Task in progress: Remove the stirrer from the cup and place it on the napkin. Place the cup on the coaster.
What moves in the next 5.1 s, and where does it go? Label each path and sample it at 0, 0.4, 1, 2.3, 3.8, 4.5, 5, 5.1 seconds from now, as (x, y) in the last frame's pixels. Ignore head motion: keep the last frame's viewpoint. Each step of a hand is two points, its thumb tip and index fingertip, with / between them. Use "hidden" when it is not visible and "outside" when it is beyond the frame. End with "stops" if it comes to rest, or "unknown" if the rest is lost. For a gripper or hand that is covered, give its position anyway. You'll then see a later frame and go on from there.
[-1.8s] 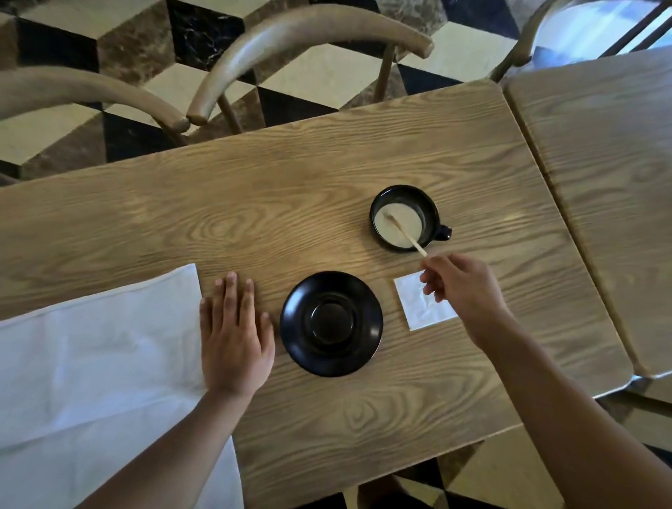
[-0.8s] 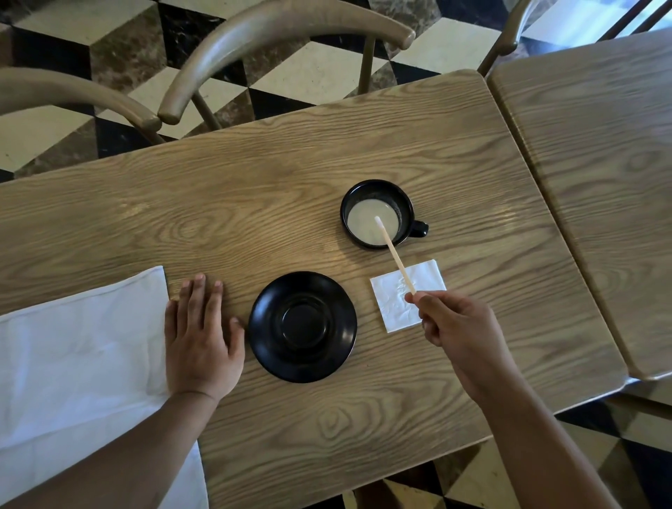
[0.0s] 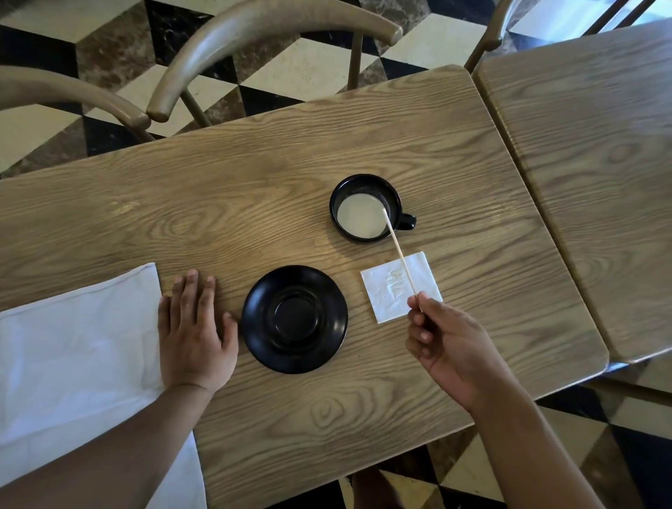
wooden stirrer: (401, 256) (419, 306) (414, 312) (410, 343) stops
black cup: (365, 208) (365, 208) (365, 208) (366, 208) (297, 299) (285, 313) stops
right hand: (418, 296)/(405, 306) (437, 349)/(427, 353) (427, 344)/(428, 361) (417, 215)/(405, 220) (341, 288)/(347, 312) (334, 301)/(335, 319) (339, 300)/(339, 318) (340, 299)/(342, 317)

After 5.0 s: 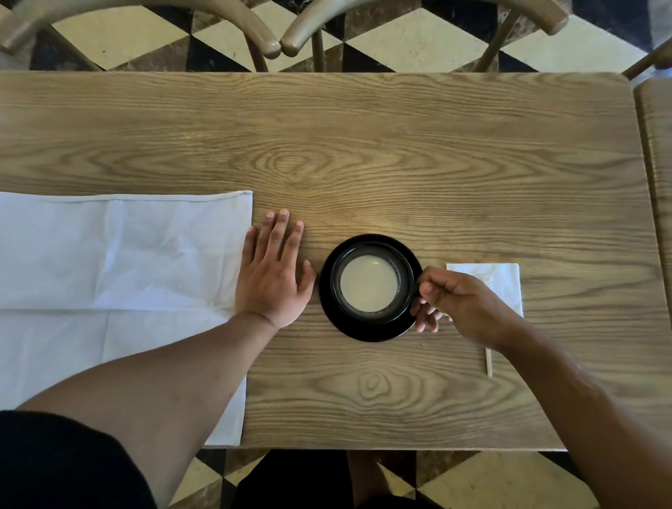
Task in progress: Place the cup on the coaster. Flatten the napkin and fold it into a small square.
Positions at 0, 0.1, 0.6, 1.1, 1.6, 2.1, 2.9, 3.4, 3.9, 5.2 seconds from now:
left hand: (303, 260)/(292, 221) (302, 260)/(292, 221) (302, 260)/(292, 222) (302, 260)/(293, 223) (302, 260)/(292, 222) (303, 262)/(292, 225) (293, 353)/(290, 307) outside/(230, 502) (134, 508)/outside (11, 229)/(26, 194)
right hand: (422, 284)/(420, 302) (423, 285)/(423, 302) (426, 283)/(423, 300) (421, 279)/(420, 289) (422, 281)/(421, 292) (442, 275)/(433, 267) (391, 409)/(396, 358) (373, 505)/(371, 493) (294, 492)/(301, 490) (243, 234)/(244, 204)

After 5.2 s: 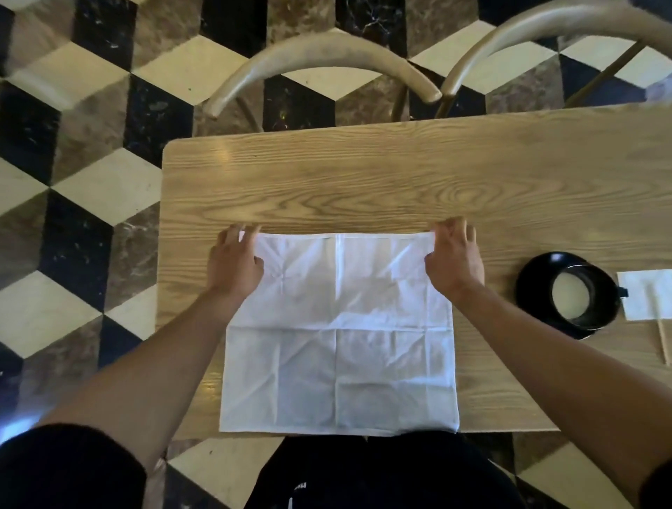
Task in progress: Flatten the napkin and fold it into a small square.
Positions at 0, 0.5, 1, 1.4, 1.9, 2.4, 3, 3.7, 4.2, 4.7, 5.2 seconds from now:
white cloth napkin: (338, 330) (339, 325) (343, 309) stops
left hand: (250, 265)/(253, 235) (239, 238)/(241, 233) (253, 252)/(254, 230) (275, 273)/(267, 244) (277, 274)/(266, 242) (277, 274)/(267, 241) (278, 322)/(262, 291) (277, 348)/(265, 314) (279, 364)/(261, 327) (279, 365)/(261, 327) (252, 422)/(246, 405)
right hand: (443, 258)/(436, 233) (448, 228)/(437, 221) (388, 239)/(393, 214) (292, 278)/(298, 247) (384, 255)/(410, 226) (389, 292)/(407, 257) (287, 323)/(295, 288) (327, 345)/(348, 306) (348, 361)/(364, 321) (423, 359)/(445, 321) (446, 409)/(450, 395)

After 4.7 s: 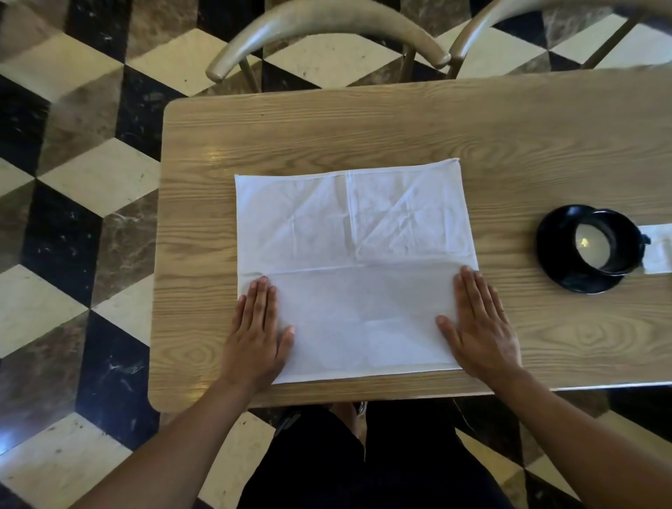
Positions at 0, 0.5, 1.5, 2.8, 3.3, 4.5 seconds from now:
white cloth napkin: (357, 267) (356, 266) (353, 267) (349, 219) (349, 214) (348, 220)
left hand: (288, 327)/(268, 289) (260, 388)/(253, 371) (228, 298)/(226, 311) (234, 177)/(233, 186) (225, 181)/(215, 185) (281, 237)/(257, 202)
right hand: (443, 316)/(464, 277) (469, 366)/(472, 353) (506, 295)/(503, 286) (452, 166)/(455, 168) (463, 164)/(471, 169) (371, 212)/(392, 181)

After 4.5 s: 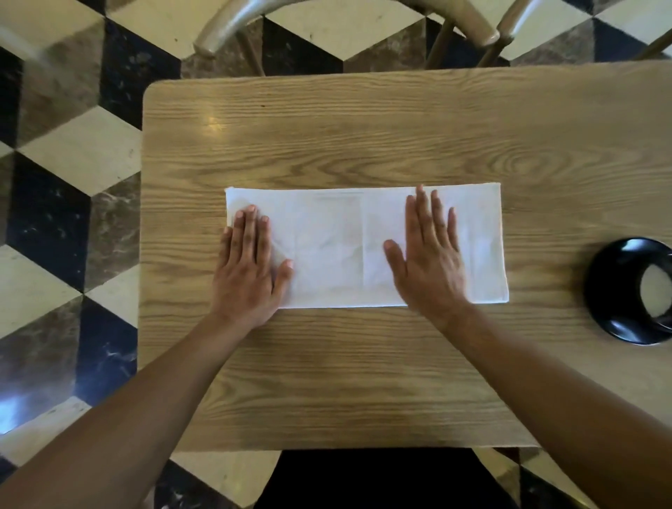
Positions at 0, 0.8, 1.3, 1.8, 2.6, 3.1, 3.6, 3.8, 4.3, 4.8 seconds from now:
white cloth napkin: (364, 247) (364, 247) (364, 247) (364, 247) (362, 265) (360, 292) (298, 337) (283, 339) (284, 407) (283, 360)
left hand: (285, 260)/(257, 217) (282, 260)/(254, 217) (284, 262)/(256, 218) (272, 278)/(254, 237) (424, 351)/(436, 324) (449, 376)/(447, 360) (383, 387)/(381, 377) (315, 427)/(320, 420) (255, 489)/outside (210, 362)/(224, 366)
right hand: (392, 239)/(419, 200) (374, 252)/(406, 213) (411, 231)/(437, 188) (478, 258)/(500, 232) (480, 327)/(486, 343) (457, 356)/(464, 377) (460, 360)/(428, 307) (435, 351)/(434, 346) (401, 459)/(411, 458) (337, 319)/(345, 325)

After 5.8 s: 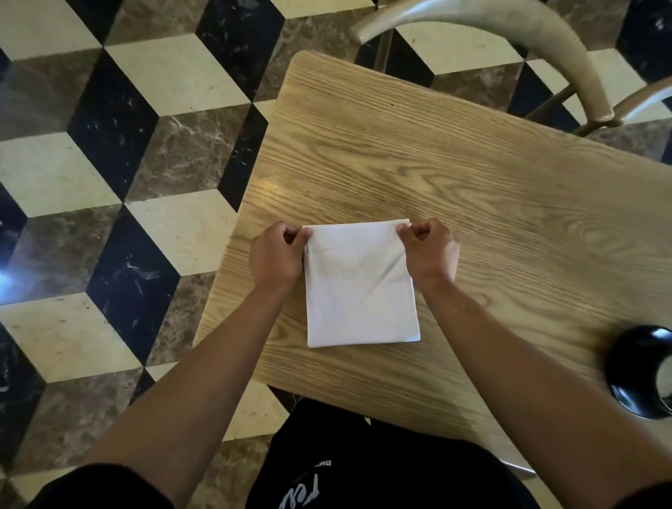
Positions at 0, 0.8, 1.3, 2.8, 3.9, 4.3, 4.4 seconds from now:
white cloth napkin: (360, 283) (360, 284) (360, 284) (360, 284) (360, 284) (361, 291) (358, 300)
left hand: (307, 224)/(298, 235) (329, 268)/(308, 225) (330, 267)/(311, 225) (331, 322)/(318, 283) (317, 345)/(317, 333) (354, 361)/(343, 329) (379, 362)/(372, 328)
right hand: (403, 222)/(410, 233) (353, 263)/(370, 221) (330, 285)/(349, 245) (336, 308)/(350, 269) (407, 339)/(404, 327) (402, 344)/(400, 337) (393, 348)/(392, 343)

